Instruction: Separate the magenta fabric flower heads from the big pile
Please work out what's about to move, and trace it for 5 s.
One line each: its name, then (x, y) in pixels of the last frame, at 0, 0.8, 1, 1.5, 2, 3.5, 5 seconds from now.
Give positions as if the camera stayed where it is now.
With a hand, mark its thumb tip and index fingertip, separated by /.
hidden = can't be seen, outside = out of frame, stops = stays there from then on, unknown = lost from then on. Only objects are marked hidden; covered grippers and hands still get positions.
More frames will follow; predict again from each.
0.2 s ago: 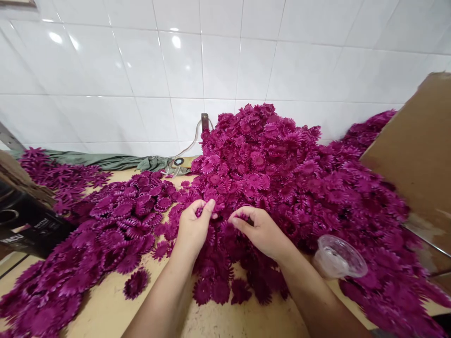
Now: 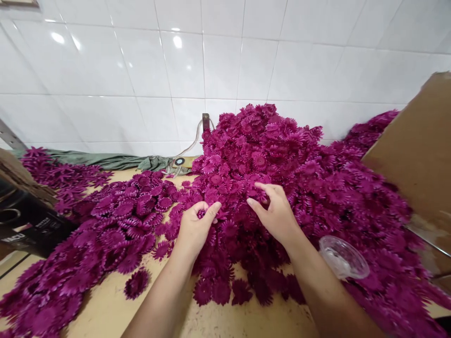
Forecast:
stack of magenta fabric flower heads: (209, 213) (204, 213) (208, 216) (204, 215) (207, 220) (197, 220) (208, 219)
magenta fabric flower head: hidden (251, 192) (226, 205) hidden hidden hidden hidden
magenta fabric flower head: hidden hidden hidden hidden hidden (244, 192) (218, 210)
left hand: (218, 205)/(208, 220) (211, 207)/(208, 201) (210, 211)/(215, 204) (212, 212)/(211, 205) (213, 208)/(209, 220) (207, 213)/(208, 217) (217, 219)/(221, 220)
right hand: (250, 199)/(252, 187) (251, 197)/(250, 186) (225, 209)/(221, 201) (210, 224)/(209, 212) (202, 230)/(203, 216) (235, 192)/(235, 189) (214, 207)/(214, 211)

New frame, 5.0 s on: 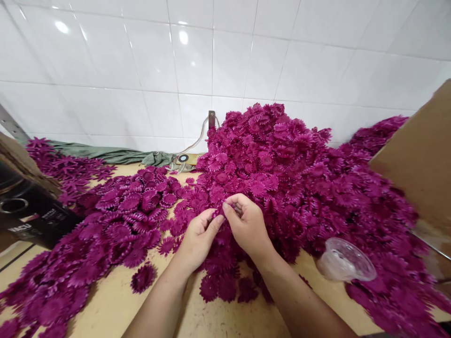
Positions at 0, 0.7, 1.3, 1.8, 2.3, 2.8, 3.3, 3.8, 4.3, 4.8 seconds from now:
stack of magenta fabric flower heads: (218, 216) (208, 218) (196, 213) (203, 215) (211, 217) (207, 218) (215, 223) (210, 216) (209, 219) (213, 218)
left hand: (227, 217)/(229, 217) (219, 213)/(212, 223) (205, 209)/(207, 208) (210, 211)/(205, 223) (223, 216)/(215, 226) (211, 209)/(207, 227) (223, 219)/(216, 233) (218, 216)/(212, 231) (211, 210)/(213, 238) (219, 217)/(219, 211)
right hand: (224, 205)/(223, 208) (241, 191)/(241, 194) (235, 190)/(234, 188) (203, 220)/(202, 205) (220, 199)/(222, 210) (208, 217)/(206, 212) (246, 185)/(245, 187) (214, 216)/(211, 204) (218, 214)/(219, 217) (223, 211)/(219, 209)

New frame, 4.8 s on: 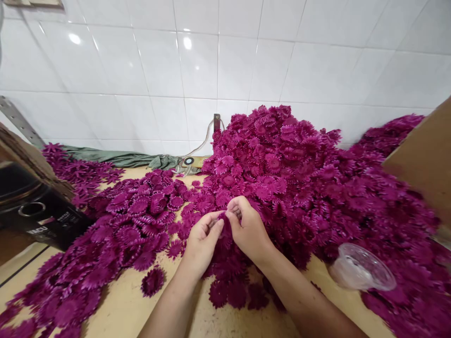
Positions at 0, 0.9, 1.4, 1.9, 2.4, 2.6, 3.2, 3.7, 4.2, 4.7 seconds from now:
left hand: (228, 221)/(228, 215) (226, 216)/(217, 233) (231, 223)/(227, 225) (222, 214)/(215, 234) (231, 223)/(228, 226) (226, 217)/(219, 235) (236, 222)/(232, 229) (233, 222)/(229, 225) (222, 214)/(222, 243) (233, 226)/(229, 244)
right hand: (232, 215)/(228, 213) (217, 231)/(217, 212) (238, 201)/(237, 204) (216, 223)/(214, 212) (246, 189)/(243, 193) (254, 194)/(252, 180) (231, 210)/(229, 212) (250, 199)/(248, 189) (222, 230)/(219, 225) (270, 182)/(271, 183)

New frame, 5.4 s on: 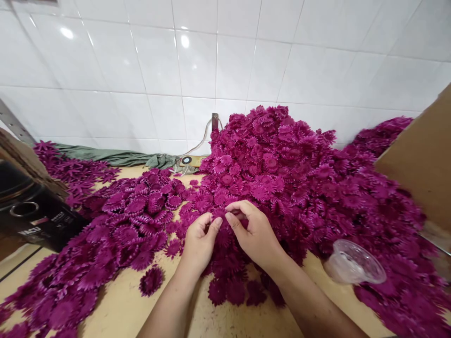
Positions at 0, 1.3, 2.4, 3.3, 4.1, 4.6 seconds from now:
left hand: (223, 218)/(218, 230) (226, 218)/(225, 222) (220, 213)/(209, 234) (229, 221)/(225, 222) (221, 216)/(215, 227) (221, 217)/(216, 223)
right hand: (229, 214)/(226, 212) (222, 217)/(218, 215) (222, 220)/(224, 218) (257, 195)/(255, 189) (262, 189)/(256, 193) (221, 216)/(218, 213)

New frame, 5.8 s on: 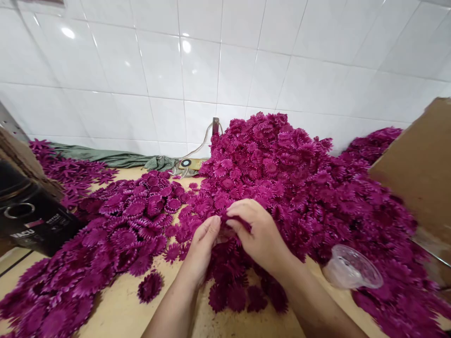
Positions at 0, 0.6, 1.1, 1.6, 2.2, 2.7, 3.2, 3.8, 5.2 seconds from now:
stack of magenta fabric flower heads: (224, 226) (196, 216) (214, 224) (219, 231) (226, 223) (226, 223) (221, 220) (212, 202) (226, 210)
magenta fabric flower head: hidden (282, 179) (245, 203) (245, 206) (238, 217) (236, 215) (231, 215) hidden hidden
left hand: (219, 218)/(225, 223) (200, 213)/(202, 219) (222, 222)/(218, 223) (229, 227)/(220, 239) (242, 221)/(244, 218) (239, 217)/(231, 219) (223, 209)/(215, 215) (233, 208)/(224, 200) (234, 209)/(227, 202)
right hand: (237, 215)/(232, 217) (277, 177)/(280, 181) (241, 206)/(246, 199) (240, 211)/(240, 211) (235, 211)/(246, 226) (237, 215)/(240, 219) (238, 222)/(243, 227) (239, 216)/(237, 201) (257, 206)/(262, 204)

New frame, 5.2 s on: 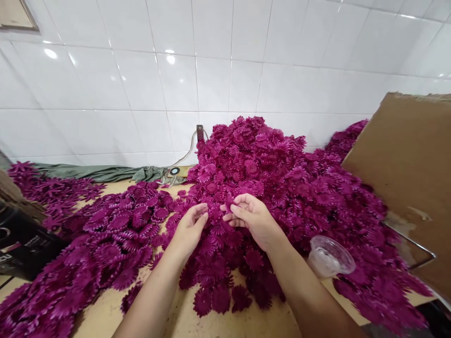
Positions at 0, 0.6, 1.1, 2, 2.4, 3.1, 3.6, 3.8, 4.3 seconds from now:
stack of magenta fabric flower heads: (206, 214) (212, 214) (219, 217) (215, 212) hidden hidden hidden hidden hidden
dark magenta layered fabric flower: (131, 298) (131, 298) (131, 298) (131, 298) (132, 298) (135, 298) (183, 245) (193, 240) (200, 242)
left hand: (213, 212)/(208, 206) (220, 211)/(207, 225) (219, 210)/(207, 229) (221, 206)/(219, 213) (172, 248)/(175, 238) (140, 290)/(143, 292) (197, 238)/(198, 233) (201, 230)/(203, 232) (206, 236)/(207, 228)
right hand: (231, 207)/(238, 205) (230, 220)/(234, 208) (233, 204)/(234, 210) (216, 212)/(227, 226) (252, 193)/(257, 184) (178, 270)/(172, 261) (197, 247)/(199, 230) (202, 246)/(199, 236) (215, 236)/(207, 244)

